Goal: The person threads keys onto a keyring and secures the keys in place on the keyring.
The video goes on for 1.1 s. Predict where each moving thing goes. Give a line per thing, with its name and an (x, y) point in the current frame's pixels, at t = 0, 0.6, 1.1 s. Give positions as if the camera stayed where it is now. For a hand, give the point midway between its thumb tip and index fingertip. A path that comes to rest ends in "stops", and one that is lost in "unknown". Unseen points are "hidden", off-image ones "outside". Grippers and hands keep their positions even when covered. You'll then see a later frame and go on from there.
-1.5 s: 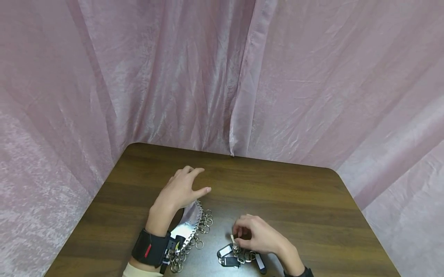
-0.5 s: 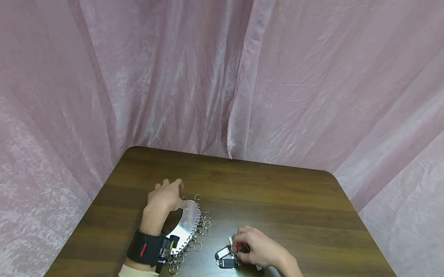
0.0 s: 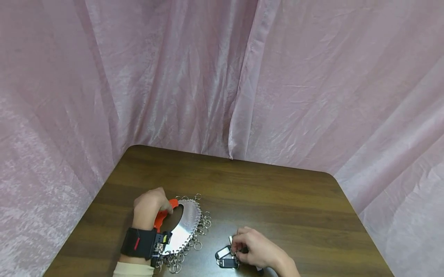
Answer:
metal key organizer with orange handle and rings: (182, 229) (185, 222) (190, 216)
left hand: (166, 208) (173, 202) (176, 199)
right hand: (235, 253) (230, 248) (234, 232)

